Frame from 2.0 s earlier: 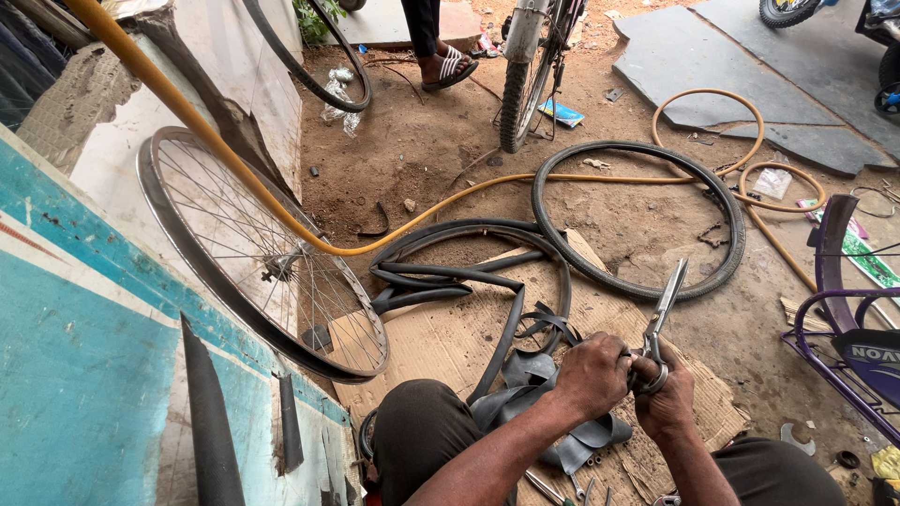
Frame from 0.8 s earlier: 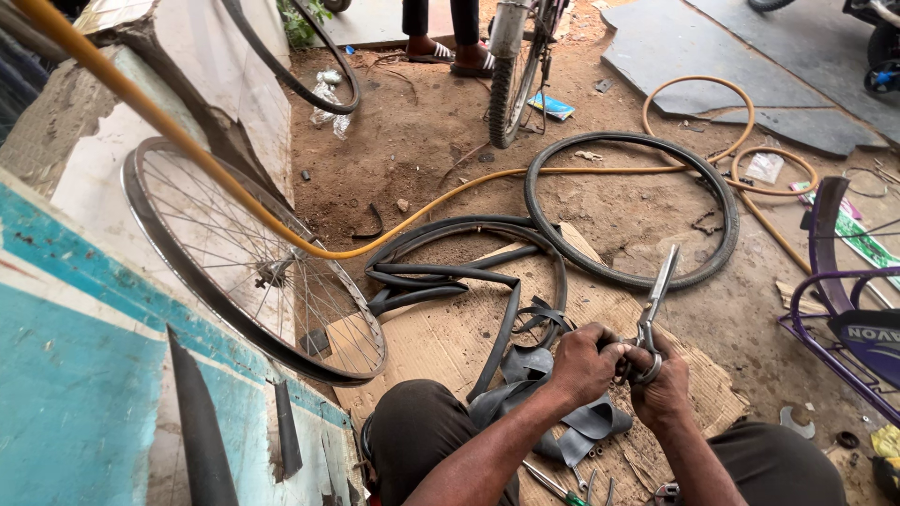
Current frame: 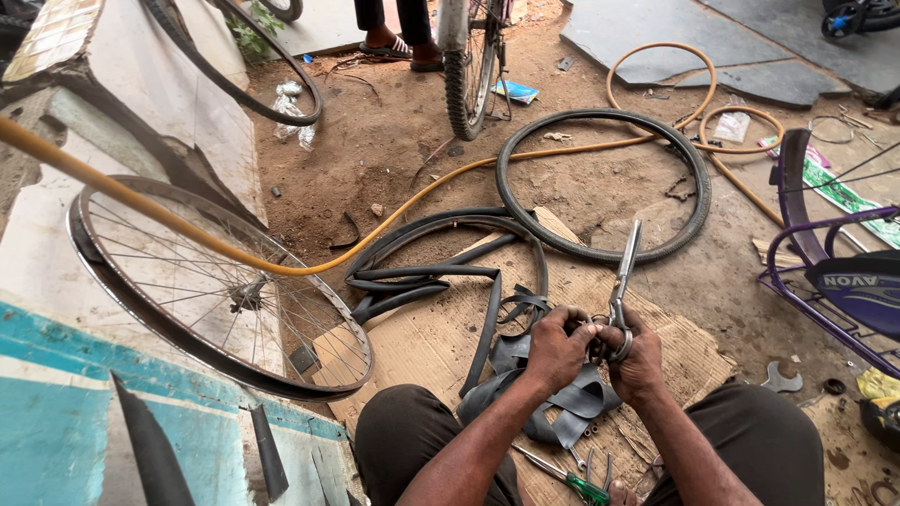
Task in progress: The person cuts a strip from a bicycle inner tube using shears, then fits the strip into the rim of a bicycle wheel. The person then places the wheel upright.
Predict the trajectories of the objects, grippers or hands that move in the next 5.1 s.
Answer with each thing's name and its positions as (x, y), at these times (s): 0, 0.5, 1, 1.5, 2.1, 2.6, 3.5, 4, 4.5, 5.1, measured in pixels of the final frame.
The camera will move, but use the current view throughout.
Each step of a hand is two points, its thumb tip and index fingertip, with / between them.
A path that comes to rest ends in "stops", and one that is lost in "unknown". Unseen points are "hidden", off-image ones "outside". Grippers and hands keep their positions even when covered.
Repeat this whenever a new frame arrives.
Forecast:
left hand: (593, 327)/(588, 323) (587, 327)/(586, 325) (581, 326)/(587, 329) stops
right hand: (601, 328)/(608, 300) (594, 330)/(599, 305) (591, 330)/(597, 307) (582, 332)/(587, 311) (585, 332)/(594, 306) (583, 333)/(590, 314) stops

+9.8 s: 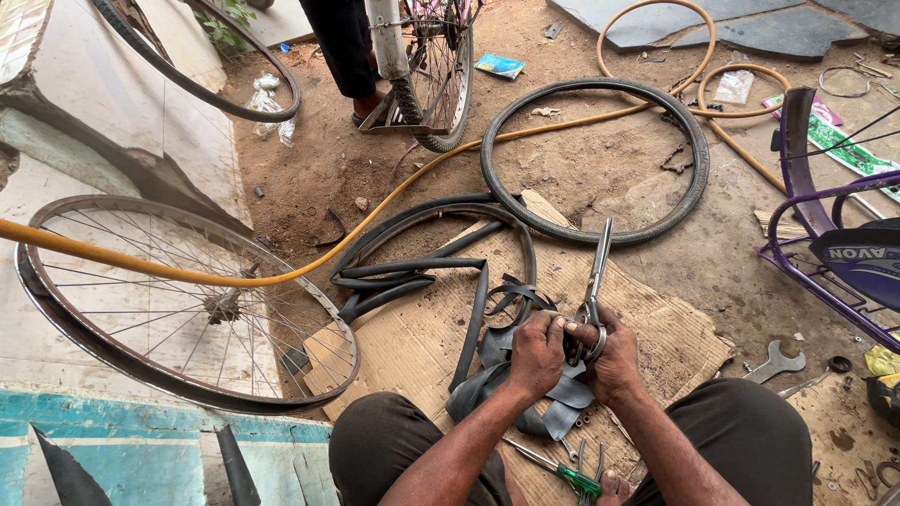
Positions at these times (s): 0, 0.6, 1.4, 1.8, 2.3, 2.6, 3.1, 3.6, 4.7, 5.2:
large metal shears: (592, 292) (592, 292) (592, 292) (593, 292) (596, 291) (606, 283) (621, 282) (625, 280) (600, 285) (600, 286)
small black rubber piece: (570, 344) (570, 344) (572, 344) (571, 344) (569, 338) (555, 326) (561, 326) (567, 331) (569, 344) (567, 345)
right hand: (572, 325)/(579, 303) (572, 325)/(579, 303) (573, 327)/(584, 299) (572, 329)/(584, 299) (581, 328)/(581, 307) (607, 323)/(590, 291) (612, 315)/(607, 290) (597, 318)/(610, 285) (574, 331)/(591, 285) (578, 337)/(593, 291)

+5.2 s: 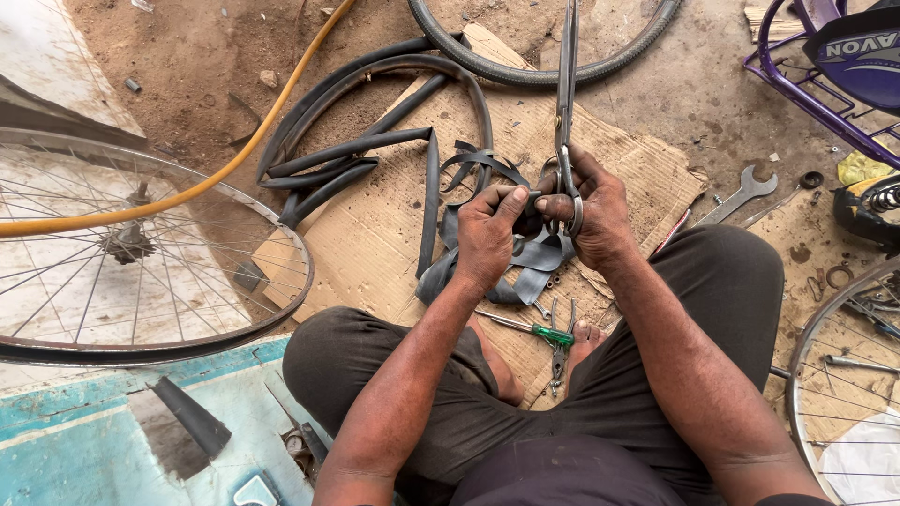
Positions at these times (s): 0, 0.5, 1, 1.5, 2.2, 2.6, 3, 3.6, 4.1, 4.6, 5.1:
large metal shears: (562, 141) (562, 139) (572, 140) (573, 134) (553, 131) (569, 134) (551, 131) (540, 137) stops
small black rubber piece: (530, 215) (531, 216) (540, 211) (529, 200) (527, 194) stops
left hand: (522, 192)/(530, 200) (524, 194)/(532, 200) (535, 197)/(540, 200) (523, 188)/(527, 189) (522, 180)/(524, 182) stops
right hand: (541, 205)/(555, 148) (541, 200)/(550, 149) (546, 195)/(565, 141) (544, 192)/(590, 125) (545, 190)/(571, 134) (540, 203)/(582, 140) (531, 202)/(564, 138) (526, 201)/(553, 141) stops

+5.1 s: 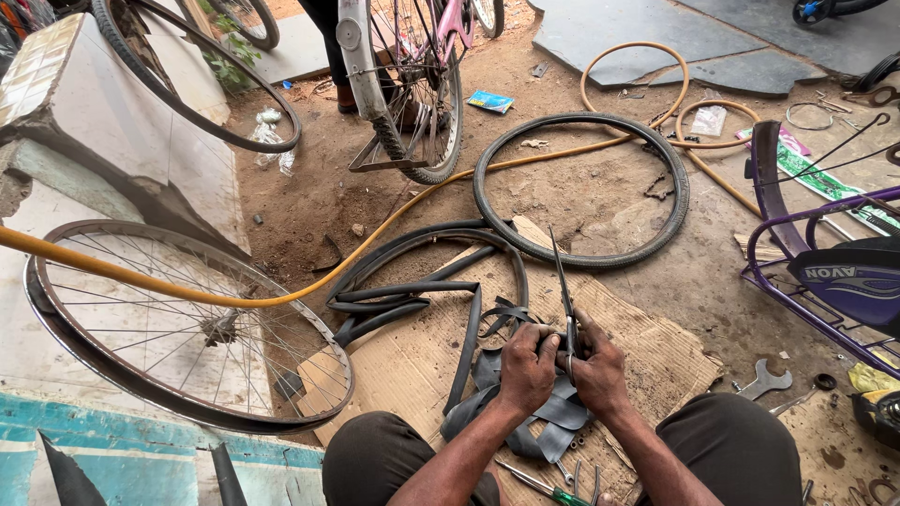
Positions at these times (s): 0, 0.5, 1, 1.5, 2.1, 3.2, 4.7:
large metal shears: (568, 304) (568, 304) (568, 305) (568, 303) (568, 304) (568, 305) (637, 321)
left hand: (555, 336)/(552, 336) (554, 336)/(553, 336) (555, 336)/(554, 336) (556, 336)/(554, 336) (556, 338)/(555, 336) (543, 323)/(542, 324) (524, 282)/(531, 306)
right hand: (558, 354)/(578, 308) (560, 353)/(579, 308) (559, 353)/(579, 308) (558, 354)/(579, 308) (559, 354)/(580, 309) (551, 355)/(578, 309) (621, 321)/(615, 325)

